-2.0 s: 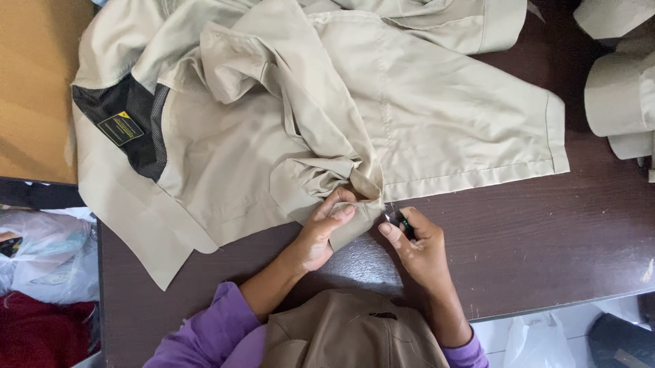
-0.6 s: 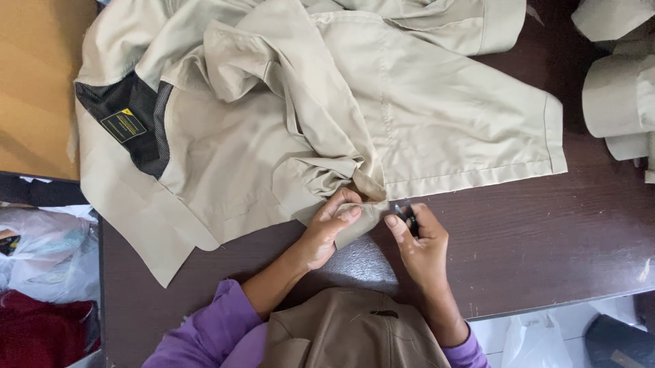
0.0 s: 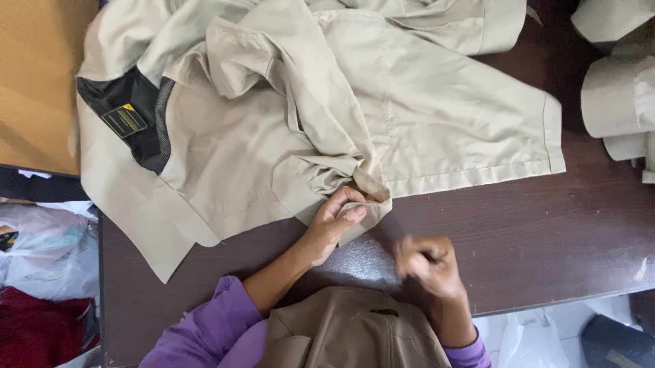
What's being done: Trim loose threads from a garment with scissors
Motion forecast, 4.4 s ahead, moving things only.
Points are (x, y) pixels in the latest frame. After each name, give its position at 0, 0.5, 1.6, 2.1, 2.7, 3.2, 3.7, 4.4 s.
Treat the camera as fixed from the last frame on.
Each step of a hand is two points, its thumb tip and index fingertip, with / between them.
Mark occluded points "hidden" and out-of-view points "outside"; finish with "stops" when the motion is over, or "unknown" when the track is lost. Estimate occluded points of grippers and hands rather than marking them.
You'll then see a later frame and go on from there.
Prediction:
black thread snips: (418, 256) (437, 218) (441, 220) (422, 222) (418, 176) (409, 181) (428, 199) (400, 213)
left hand: (363, 211)/(361, 204) (386, 250)/(394, 248) (306, 167)/(347, 166) (354, 208)/(362, 199) (348, 201)/(348, 185) (336, 193)/(337, 181) (349, 194)/(348, 180) (360, 207)/(361, 201)
right hand: (400, 254)/(399, 270) (410, 209)/(407, 216) (424, 210)/(419, 212) (397, 214)/(395, 214) (394, 175)/(398, 184) (401, 174)/(391, 172) (399, 181)/(400, 177) (374, 205)/(368, 206)

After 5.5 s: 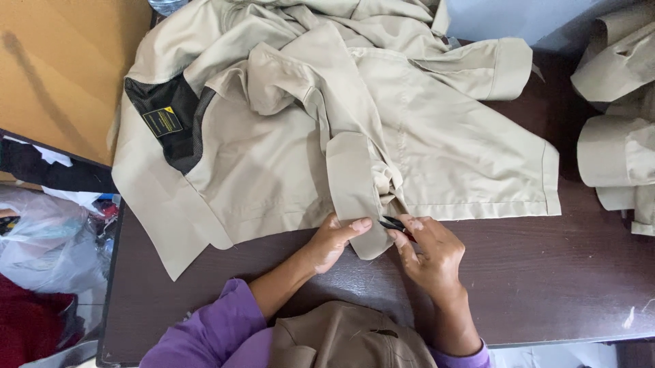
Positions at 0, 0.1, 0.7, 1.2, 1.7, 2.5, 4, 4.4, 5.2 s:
black thread snips: (397, 226) (395, 226) (403, 225) (399, 226) (399, 226) (404, 234) (414, 242) (407, 261) (437, 268)
left hand: (371, 222)/(376, 212) (372, 223)/(376, 213) (376, 227)/(379, 217) (372, 228)/(376, 217) (372, 229)/(375, 218) (384, 232)/(388, 220) (385, 246)/(392, 231) (354, 212)/(358, 195) (360, 218)/(375, 203)
right hand: (391, 231)/(398, 219) (391, 231)/(398, 219) (396, 227)/(399, 219) (390, 230)/(397, 220) (391, 231)/(397, 219) (400, 228)/(395, 225) (387, 240)/(395, 224) (418, 268)/(395, 251) (433, 252)/(422, 233)

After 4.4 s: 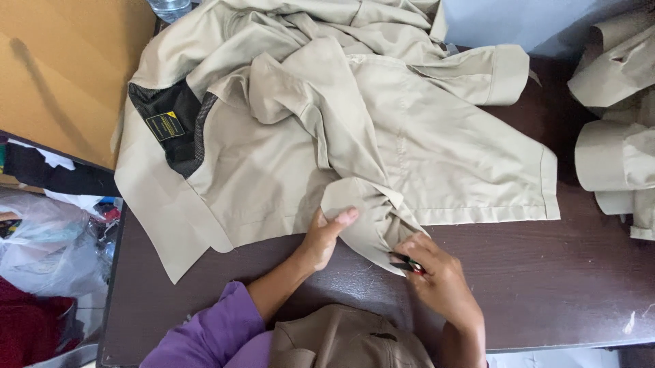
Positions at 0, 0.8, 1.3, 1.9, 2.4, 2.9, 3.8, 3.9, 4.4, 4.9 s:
beige shirt with black mesh lining: (333, 138) (335, 138) (341, 137) (340, 135) (343, 134) (359, 138) (363, 149) stops
black thread snips: (408, 264) (437, 271) hidden hidden (419, 184) (453, 192) (403, 218) (401, 217) (399, 220) (397, 221)
left hand: (356, 215)/(359, 198) (361, 221)/(376, 206) (345, 208)/(359, 202) (380, 264)/(361, 273) (297, 222)/(286, 175) (302, 218)/(296, 215) (378, 216)/(377, 203) (377, 216)/(378, 204) stops
right hand: (419, 271)/(396, 254) (433, 255)/(423, 236) (591, 277)/(605, 283) (488, 193)/(484, 182) (418, 181)/(417, 181) (453, 196)/(458, 190) (386, 215)/(389, 221) stops

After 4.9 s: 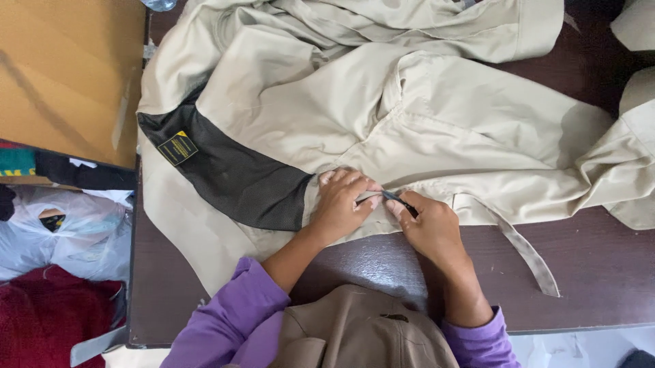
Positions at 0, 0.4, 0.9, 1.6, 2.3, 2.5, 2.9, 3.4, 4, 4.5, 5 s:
beige shirt with black mesh lining: (356, 131) (358, 124) (341, 118) (343, 117) (337, 118) (334, 119) (335, 118) (339, 121) (332, 118) (333, 122) (336, 123)
black thread snips: (401, 203) (371, 163) (355, 149) (347, 151) (320, 162) (320, 161) (320, 158) (322, 156) (332, 148) (327, 160) (340, 172)
left hand: (376, 201)/(377, 190) (303, 153)/(309, 145) (308, 161)/(306, 155) (309, 162)/(304, 150) (289, 147)/(290, 145) (287, 146)/(289, 143) (293, 150)/(294, 144) (291, 148)/(292, 142) (290, 149)/(296, 142) (303, 158)/(299, 153) (304, 158)/(302, 152)
right hand: (391, 201)/(396, 205) (371, 152)/(361, 165) (353, 147)/(343, 160) (343, 155)/(338, 165) (311, 169)/(324, 161) (308, 166)/(324, 158) (314, 167)/(328, 163) (310, 165)/(325, 156) (318, 157)/(319, 161) (308, 169)/(317, 173) (329, 181)/(339, 176)

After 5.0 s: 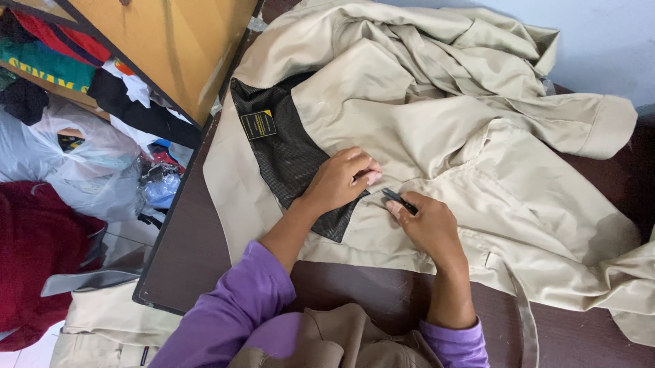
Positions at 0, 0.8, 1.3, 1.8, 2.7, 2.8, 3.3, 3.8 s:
beige shirt with black mesh lining: (414, 155) (412, 154) (419, 151) (420, 164) (386, 160) (400, 169) (382, 182) (396, 188)
black thread snips: (401, 201) (384, 183) (435, 185) (538, 245) (601, 304) (599, 321) outside (540, 276)
left hand: (375, 177)/(375, 171) (370, 163)/(369, 161) (366, 152)/(363, 159) (401, 262)/(406, 241) (315, 184)/(310, 155) (335, 219)/(320, 181) (169, 190)/(185, 174) (309, 199)/(290, 141)
right hand: (390, 206)/(397, 204) (378, 190)/(384, 186) (419, 187)/(432, 176) (529, 252)/(541, 244) (584, 297)/(581, 289) (562, 273)/(569, 279) outside (530, 282)/(540, 267)

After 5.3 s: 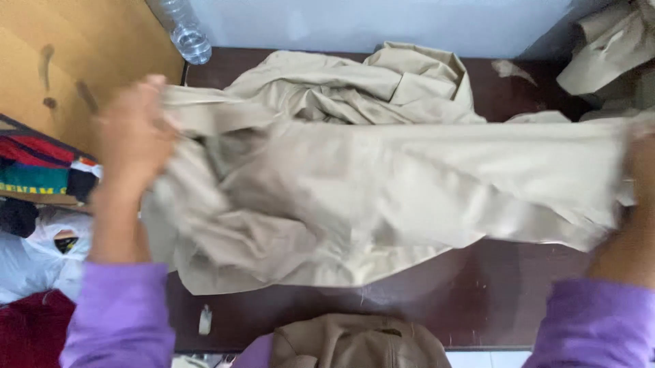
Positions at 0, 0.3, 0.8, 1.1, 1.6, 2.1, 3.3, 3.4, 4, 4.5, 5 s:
beige shirt with black mesh lining: (338, 179) (341, 183) (357, 180) (359, 185) (365, 190) (366, 189) (365, 188) (362, 187) (354, 189) (351, 187) (346, 188)
black thread snips: hidden (610, 227) (430, 179) (449, 205) (484, 226) (459, 185) (447, 181) (446, 180) (366, 184) (360, 181) (354, 177)
left hand: (160, 128)/(158, 87) (292, 227)/(283, 185) (362, 192)/(358, 153) (377, 233)/(361, 181) (315, 185)/(310, 164) (399, 206)/(401, 190) (352, 174)/(348, 177) (352, 174)/(348, 176) (343, 167)/(345, 162) (342, 169)/(345, 162) (341, 163)/(344, 160)

